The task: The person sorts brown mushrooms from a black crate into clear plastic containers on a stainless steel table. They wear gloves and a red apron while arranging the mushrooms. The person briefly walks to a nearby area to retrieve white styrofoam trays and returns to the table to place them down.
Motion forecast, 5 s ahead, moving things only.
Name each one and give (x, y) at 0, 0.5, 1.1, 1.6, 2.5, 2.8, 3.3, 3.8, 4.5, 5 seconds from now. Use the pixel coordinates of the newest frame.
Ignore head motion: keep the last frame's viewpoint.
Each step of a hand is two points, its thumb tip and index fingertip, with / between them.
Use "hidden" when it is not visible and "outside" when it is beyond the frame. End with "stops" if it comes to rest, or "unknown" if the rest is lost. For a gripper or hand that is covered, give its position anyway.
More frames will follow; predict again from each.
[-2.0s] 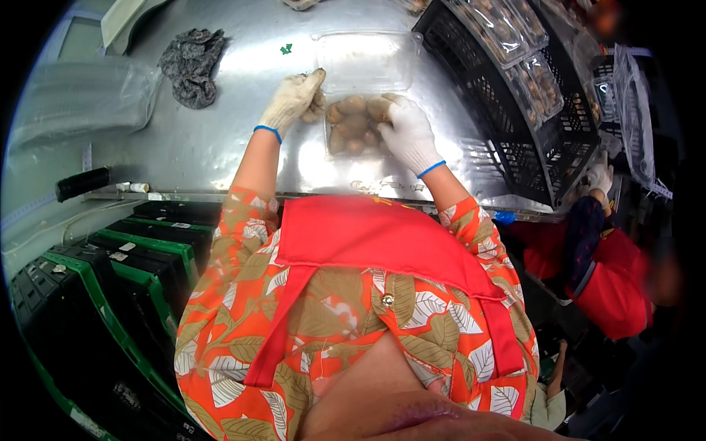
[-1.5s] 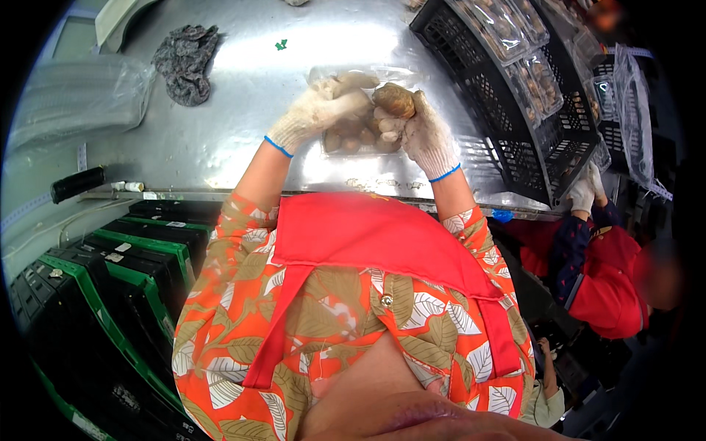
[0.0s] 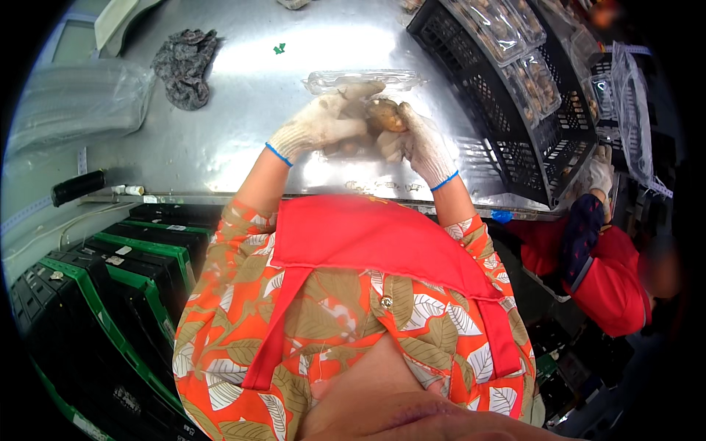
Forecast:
brown taro root: (385, 115) (383, 113) (384, 108) (395, 107) (419, 110) (410, 82) (371, 57) (371, 49) (377, 49) (378, 49)
clear plastic clamshell container: (361, 112) (361, 112) (361, 112) (361, 112) (361, 112) (361, 95) stops
left hand: (365, 124)/(380, 108) (358, 112)/(363, 104) (367, 108)/(377, 91) (365, 97)/(371, 106) (341, 94)/(347, 86) (338, 98)/(345, 91) (338, 110)/(340, 96) (351, 113)/(344, 92) (343, 114)/(344, 98) (330, 109)/(336, 89)
right hand: (406, 104)/(387, 109) (385, 115)/(380, 99) (407, 101)/(379, 103) (383, 116)/(386, 92) (429, 96)/(411, 89) (398, 82)/(406, 68) (383, 63)/(376, 49) (379, 55)/(374, 41) (381, 55)/(394, 34) (370, 105)/(357, 88)

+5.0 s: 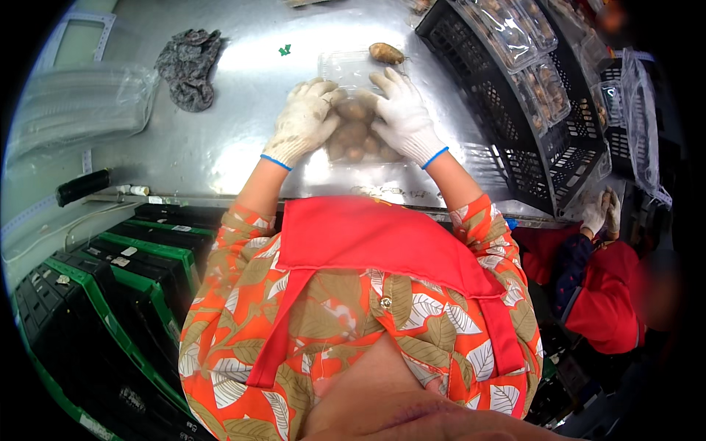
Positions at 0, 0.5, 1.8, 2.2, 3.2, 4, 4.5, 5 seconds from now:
brown taro root: (354, 109) (366, 94) (376, 109) (380, 98) (326, 57) stops
brown taro root: hidden hidden hidden hidden (362, 116) (359, 121) (397, 113) (388, 109)
left hand: (335, 114)/(342, 94) (344, 106)/(349, 73) (358, 98)/(370, 94) (359, 105)/(364, 85) (336, 61)/(317, 49) (322, 52)/(302, 35) (376, 119)/(390, 77) (373, 122)/(387, 95)
right hand: (377, 110)/(364, 93) (376, 108)/(370, 81) (386, 109)/(379, 93) (382, 114)/(385, 83) (403, 119)/(406, 107) (362, 138)/(354, 106) (424, 101)/(379, 96) (433, 103)/(411, 114)

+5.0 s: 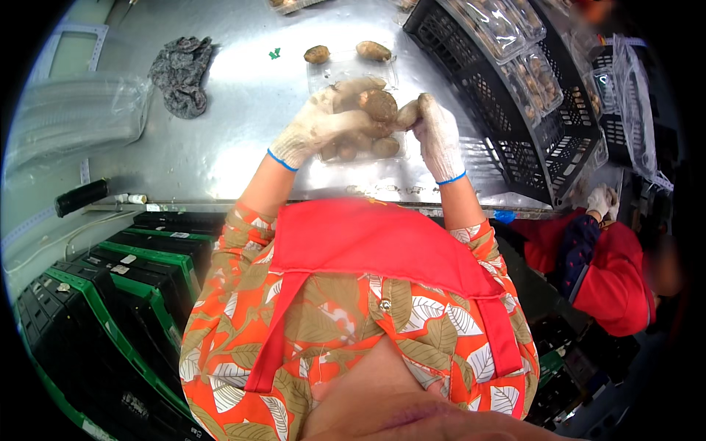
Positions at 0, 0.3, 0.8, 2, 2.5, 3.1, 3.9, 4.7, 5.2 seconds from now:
brown taro root: (379, 106) (375, 100) (380, 102) (393, 112) (390, 102) (365, 98) (343, 57) stops
brown taro root: hidden hidden hidden hidden hidden hidden (368, 123) (366, 113) (363, 107)
left hand: (364, 119)/(377, 92) (360, 96)/(373, 90) (367, 94)/(373, 104) (385, 125)/(380, 107) (367, 108)/(382, 99) (345, 76)/(373, 87) (349, 63)/(332, 43) (364, 128)/(366, 87) (357, 122)/(357, 95)
right hand: (424, 98)/(402, 110) (412, 103)/(405, 96) (384, 112)/(383, 86) (415, 80)/(388, 82) (375, 121)/(380, 83) (388, 112)/(392, 83) (369, 138)/(365, 124) (389, 100)/(366, 102) (379, 101)/(369, 119)

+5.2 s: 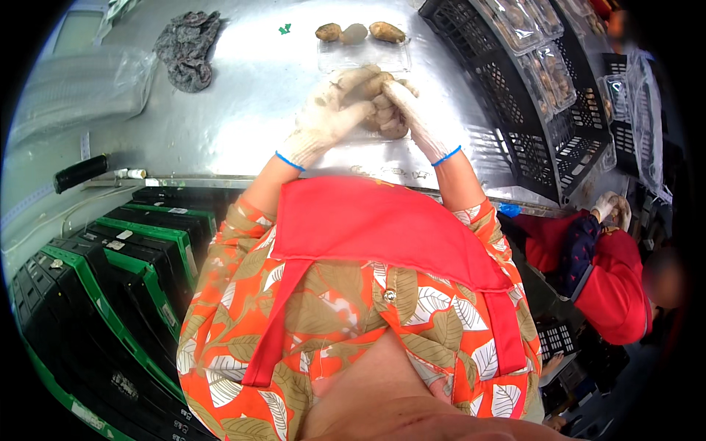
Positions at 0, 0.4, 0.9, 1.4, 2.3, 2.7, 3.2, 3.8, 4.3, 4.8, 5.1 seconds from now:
brown taro root: (375, 86) (357, 72) (341, 50) (339, 42) stops
brown taro root: hidden (338, 121) (338, 121) (343, 115) (375, 84) (369, 84) (391, 52) (380, 43) stops
brown taro root: hidden hidden (336, 94) (336, 94) (336, 94) (336, 94) (336, 94) (336, 94) (338, 98) (353, 90) (360, 101)
left hand: (367, 101)/(369, 74) (346, 77)/(356, 69) (338, 56)/(335, 49) (313, 62)/(317, 52) (357, 91)/(367, 75) (345, 77)/(355, 73) (327, 77)/(333, 75) (336, 100)/(328, 82) (336, 108)/(329, 85) (352, 106)/(351, 79) (370, 115)/(367, 89)
right hand: (391, 81)/(380, 99) (404, 98)/(403, 105) (380, 117)/(374, 98) (349, 116)/(343, 99) (406, 84)/(387, 90) (385, 100)/(386, 71) (401, 62)/(409, 43) (397, 63)/(403, 48) (402, 80)/(401, 65) (401, 91)/(391, 81) (372, 98)/(367, 83)

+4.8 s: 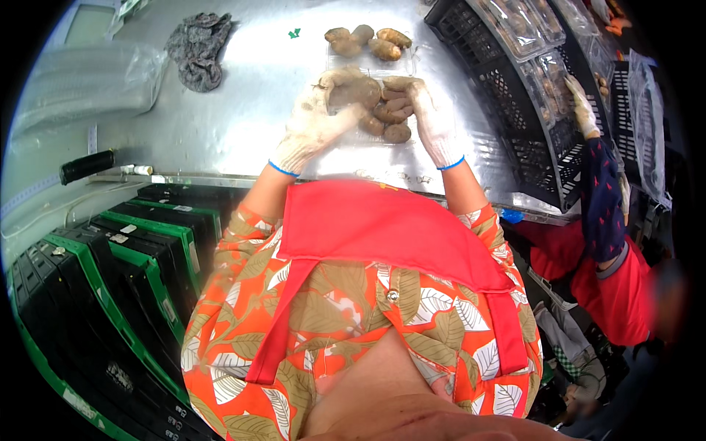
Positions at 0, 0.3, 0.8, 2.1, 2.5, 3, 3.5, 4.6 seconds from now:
brown taro root: (357, 94) (364, 105) (371, 110) (363, 88) (361, 90) (351, 77) (351, 55) (369, 59)
left hand: (357, 111)/(356, 84) (374, 119)/(372, 94) (364, 127)/(367, 98) (356, 107)/(348, 54) (356, 104)/(349, 64) (347, 83)/(344, 51) (342, 68)/(350, 42) (329, 76)/(327, 52)
right hand: (405, 97)/(396, 86) (376, 102)/(371, 88) (384, 98)/(383, 99) (385, 109)/(382, 85) (368, 103)/(365, 78) (384, 100)/(377, 85) (590, 78)/(595, 67) (607, 59)/(608, 52)

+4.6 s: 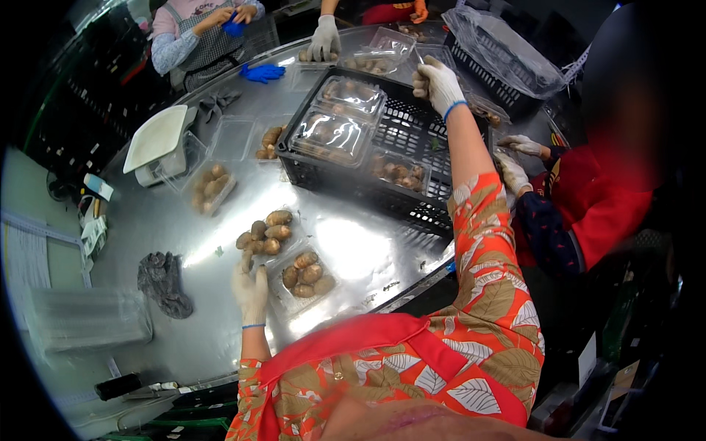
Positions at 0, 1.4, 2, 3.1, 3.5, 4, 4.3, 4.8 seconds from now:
brown taro root: (290, 277) (290, 270) (294, 266) (286, 274) (289, 279) (288, 272) (291, 266) (304, 258)
left hand: (260, 268)/(248, 251) (283, 306)/(275, 297) (296, 281)/(282, 261) (282, 282)/(283, 270) (291, 286)/(284, 268) (282, 280)/(280, 268) (275, 279)/(275, 265) (290, 275)/(288, 263)
right hand: (417, 69)/(418, 58) (298, 282)/(295, 268) (301, 259)/(289, 248) (297, 279)/(289, 262) (297, 267)/(292, 262) (299, 275)/(290, 257) (304, 267)/(297, 261) (305, 247)/(299, 244)

